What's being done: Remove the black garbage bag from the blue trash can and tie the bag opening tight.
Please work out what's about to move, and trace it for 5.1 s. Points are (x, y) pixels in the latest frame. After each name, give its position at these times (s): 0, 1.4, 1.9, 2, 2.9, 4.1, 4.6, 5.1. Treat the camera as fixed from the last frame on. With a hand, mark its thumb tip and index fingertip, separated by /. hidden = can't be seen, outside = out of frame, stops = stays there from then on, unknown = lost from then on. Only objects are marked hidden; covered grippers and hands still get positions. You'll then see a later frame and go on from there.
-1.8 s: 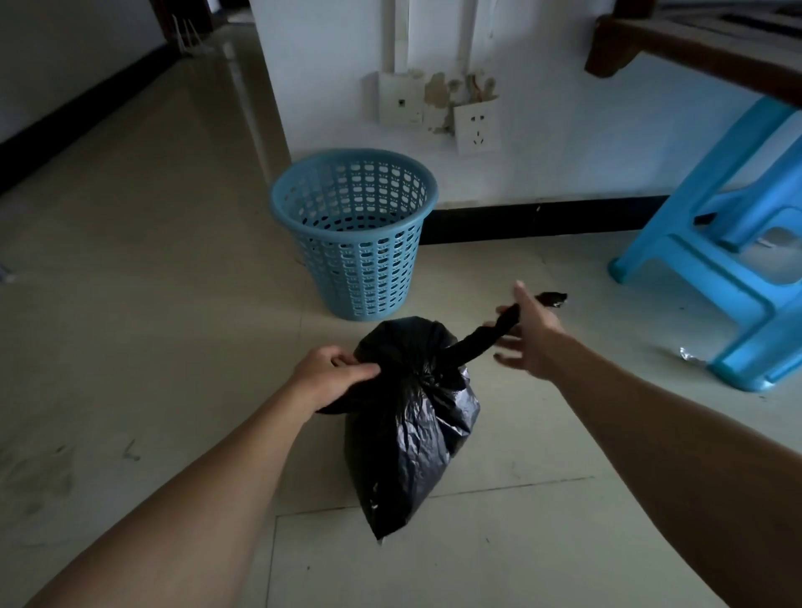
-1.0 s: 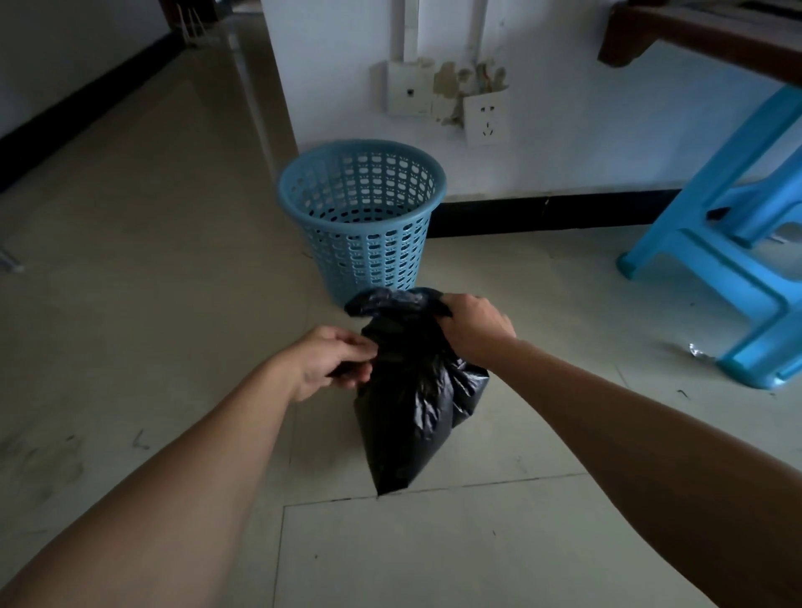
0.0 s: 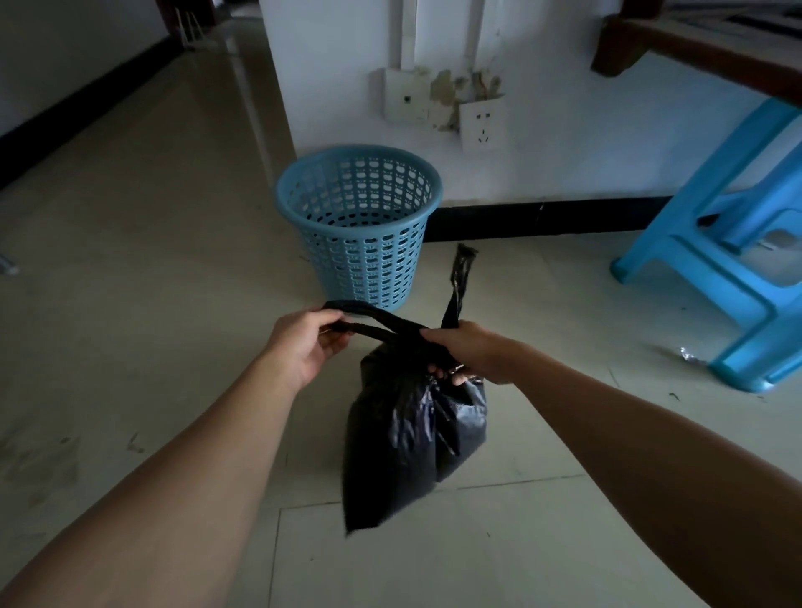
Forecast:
black garbage bag: (409, 424) (398, 442) (418, 463) (425, 466) (428, 460) (432, 444) (426, 419) (413, 375)
left hand: (340, 318)/(340, 314) (399, 378)/(404, 374) (432, 380)/(448, 361) (441, 387)/(460, 372) (430, 356)/(426, 349) (429, 351)/(427, 354) (390, 355)/(384, 359) (278, 343)/(294, 332)
right hand: (421, 332)/(424, 359) (428, 344)/(436, 333) (481, 304)/(471, 320) (487, 304)/(477, 320) (477, 313)/(478, 325) (473, 308)/(475, 319) (508, 305)/(497, 310) (408, 246)/(412, 285)

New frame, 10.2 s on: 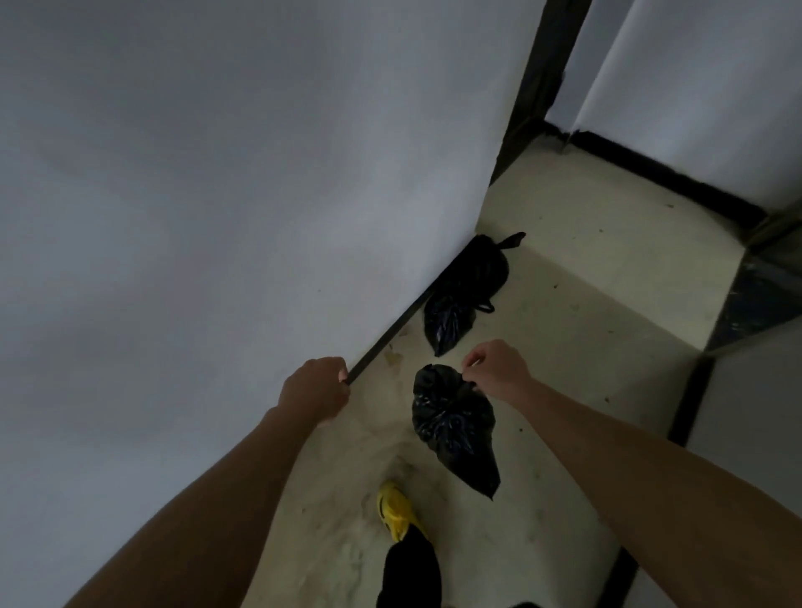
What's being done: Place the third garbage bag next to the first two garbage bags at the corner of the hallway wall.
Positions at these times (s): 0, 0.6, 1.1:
black garbage bag: (455, 424) (421, 344) (427, 358)
left hand: (341, 377)/(346, 373) (377, 325)/(377, 319) (383, 299)/(382, 292)
right hand: (464, 376)/(462, 374) (430, 323)/(432, 327) (420, 301)/(425, 313)

